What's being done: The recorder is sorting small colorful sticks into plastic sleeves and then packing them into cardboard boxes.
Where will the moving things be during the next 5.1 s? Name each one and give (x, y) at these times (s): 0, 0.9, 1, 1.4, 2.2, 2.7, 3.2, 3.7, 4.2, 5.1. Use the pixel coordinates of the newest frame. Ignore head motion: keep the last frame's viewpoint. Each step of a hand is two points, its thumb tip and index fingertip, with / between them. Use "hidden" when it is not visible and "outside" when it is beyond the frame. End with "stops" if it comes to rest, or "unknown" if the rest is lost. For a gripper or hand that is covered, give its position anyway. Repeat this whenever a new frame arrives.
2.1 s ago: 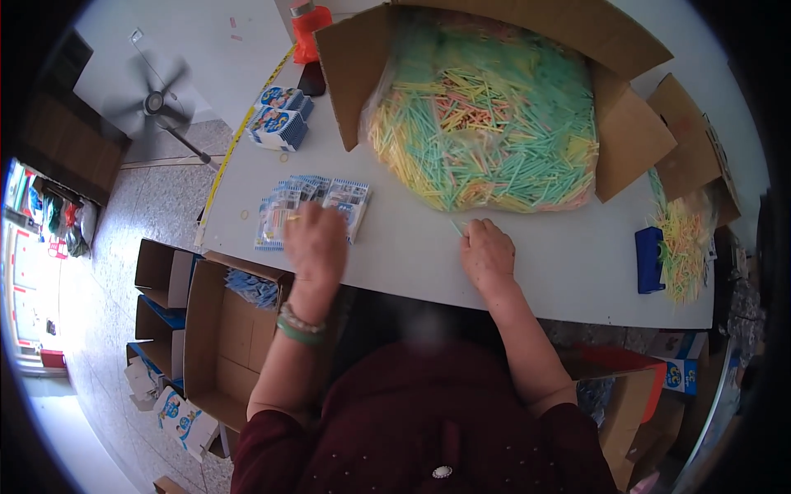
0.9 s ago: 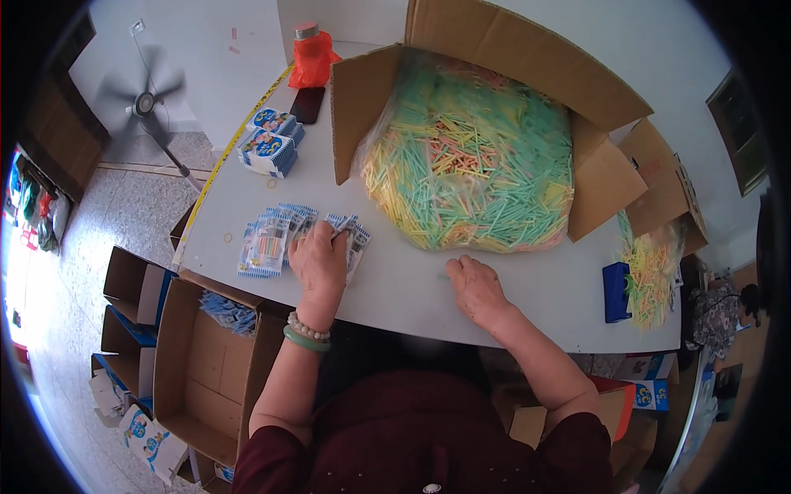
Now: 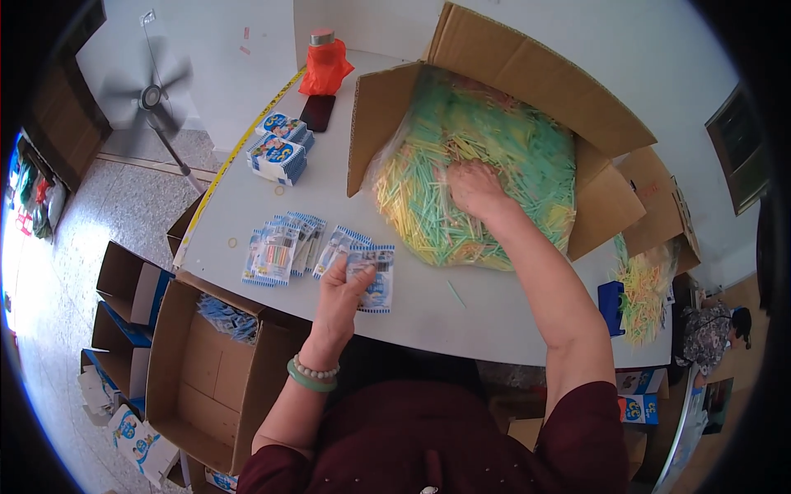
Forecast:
blue-edged plastic sleeve: (370, 278) (337, 251) (331, 249) (342, 258) (405, 288) (424, 304) (403, 305) (406, 301) (430, 321) (420, 310)
bunch of orange and yellow sticks: hidden (474, 169) (489, 158) (501, 157) (432, 293) (433, 295) (435, 298) (457, 292) (471, 288) (438, 296)
left hand: (369, 268)/(373, 256) (341, 255)/(332, 236) (337, 251)/(329, 231) (339, 251)/(351, 243) (408, 288)/(413, 275) (437, 303)/(439, 291) (400, 292)/(408, 288) (404, 300)/(394, 307) (435, 319)/(429, 321) (429, 303)/(435, 299)
right hand: (459, 182)/(459, 174) (476, 171)/(477, 167) (484, 168)/(484, 161) (492, 161)/(497, 162) (423, 292)/(424, 289) (417, 299)/(422, 293) (422, 295)/(425, 288) (440, 286)/(439, 285) (481, 272)/(469, 272) (440, 299)/(430, 282)

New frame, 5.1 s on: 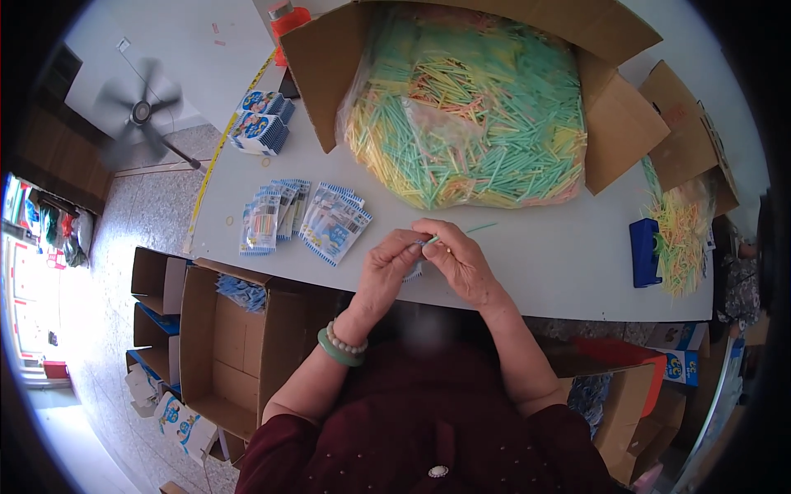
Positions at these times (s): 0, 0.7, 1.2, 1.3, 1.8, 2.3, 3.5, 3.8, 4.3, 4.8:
blue-edged plastic sleeve: (413, 261) (417, 253) (416, 247) (418, 249) (411, 249) (417, 267) (287, 218) hidden hidden hidden
stack of filled plastic sleeves: (273, 215) (273, 215) (273, 215) (273, 215) (273, 215) (273, 215) (283, 217) (287, 214) (264, 224) (260, 239)
small yellow stick: hidden hidden (437, 229) (439, 233) (425, 234) (412, 234) (408, 242) stops
left hand: (421, 252)/(429, 247) (407, 246)/(421, 233) (399, 242)/(416, 231) (400, 248)/(419, 236) (418, 255)/(424, 239) (424, 260)/(434, 258) (269, 204)/(253, 215) (277, 210)/(266, 205) (268, 243)/(249, 214) (274, 258)/(246, 224)
right hand: (427, 246)/(420, 228) (440, 215)/(417, 208) (423, 255)/(422, 225) (425, 256)/(424, 236) (433, 247)/(431, 236) (426, 247)/(424, 240) (293, 234)/(307, 216) (301, 232)/(313, 205) (276, 230)/(281, 188) (282, 260)/(268, 220)

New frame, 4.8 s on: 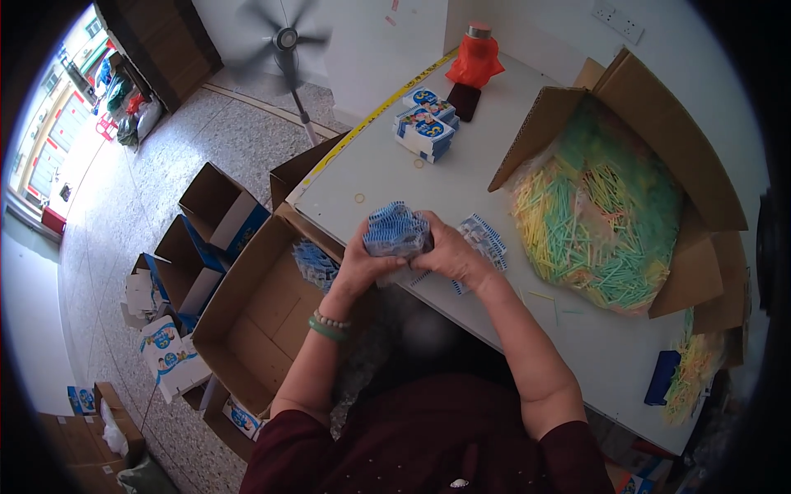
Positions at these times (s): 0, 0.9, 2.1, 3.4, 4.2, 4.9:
stack of filled plastic sleeves: (397, 235) (399, 238) (269, 261) (287, 246) stops
left hand: (403, 259)/(386, 212) (414, 271)/(401, 223) (282, 267)/(271, 256) (287, 271)/(274, 259) (292, 275)/(282, 270) (300, 278)/(298, 277)
right hand: (411, 265)/(410, 220) (407, 254)/(415, 234) (429, 285)/(425, 277) (424, 292)/(422, 286) (423, 290)/(421, 285) (471, 264)/(465, 258)

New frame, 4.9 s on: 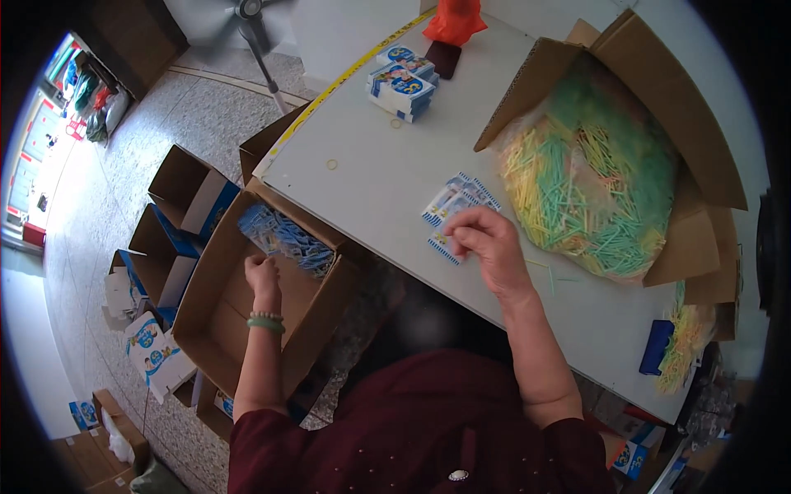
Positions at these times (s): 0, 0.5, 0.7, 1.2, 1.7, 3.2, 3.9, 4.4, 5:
blue-edged plastic sleeve: hidden (468, 231) (476, 229) (459, 285) (451, 287) (448, 292) (481, 312) (503, 309) (488, 290)
small green stick: (566, 279) (566, 279) (566, 279) (566, 279) (566, 279) (566, 279) (555, 279) (543, 276) hidden
left hand: (279, 256)/(277, 255) (450, 241)/(444, 224) (443, 238)/(436, 218) (283, 230)/(282, 230) (273, 230)/(257, 223) (447, 286)/(454, 280) (487, 309)/(487, 309) (503, 302)/(506, 292) (491, 285)/(492, 281)
right hand: (461, 232)/(454, 225) (475, 227)/(501, 199) (489, 222)/(509, 195) (468, 259)/(469, 256) (456, 268)/(461, 264) (493, 255)/(502, 254) (552, 283)/(557, 284) (547, 289)/(555, 287) (522, 298)/(527, 292)

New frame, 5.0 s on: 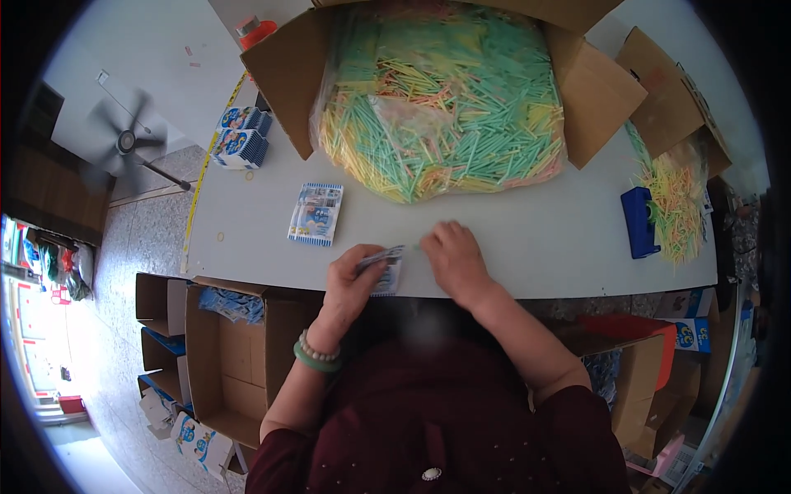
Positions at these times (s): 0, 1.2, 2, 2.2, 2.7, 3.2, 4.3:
blue-edged plastic sleeve: (382, 270) (386, 224) (379, 239) (376, 240) (400, 239) (423, 245) (402, 246)
bunch of green and yellow sticks: hidden hidden (431, 64) (452, 66) (447, 166) (438, 203) (448, 230)
left hand: (382, 265)/(382, 260) (380, 213)/(391, 209) (378, 234)/(384, 225) (376, 236)/(384, 226) (383, 239)/(390, 229) (412, 252)/(420, 242) (395, 247)/(403, 245)
right hand: (432, 257)/(431, 250) (421, 84)/(424, 75) (444, 84)/(436, 74) (461, 82)/(456, 70) (433, 174)/(434, 178) (425, 215)/(425, 216) (432, 230)/(436, 226)

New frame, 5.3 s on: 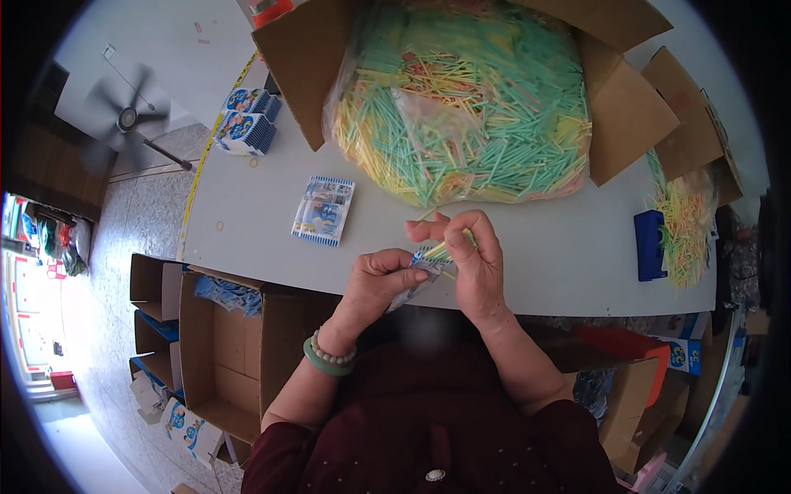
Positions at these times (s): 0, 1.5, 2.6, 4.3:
blue-edged plastic sleeve: (418, 273) (388, 266) (400, 267) (253, 224)
bunch of green and yellow sticks: (446, 247) (392, 273) hidden hidden
small yellow stick: hidden (421, 245) (412, 261) hidden
left hand: (424, 278)/(424, 274) (380, 259)/(384, 254) (406, 277)/(405, 271) (344, 215)/(338, 203)
right hand: (453, 233)/(446, 234) (438, 239)/(434, 233) (409, 273)/(408, 266) (440, 97)/(440, 87)

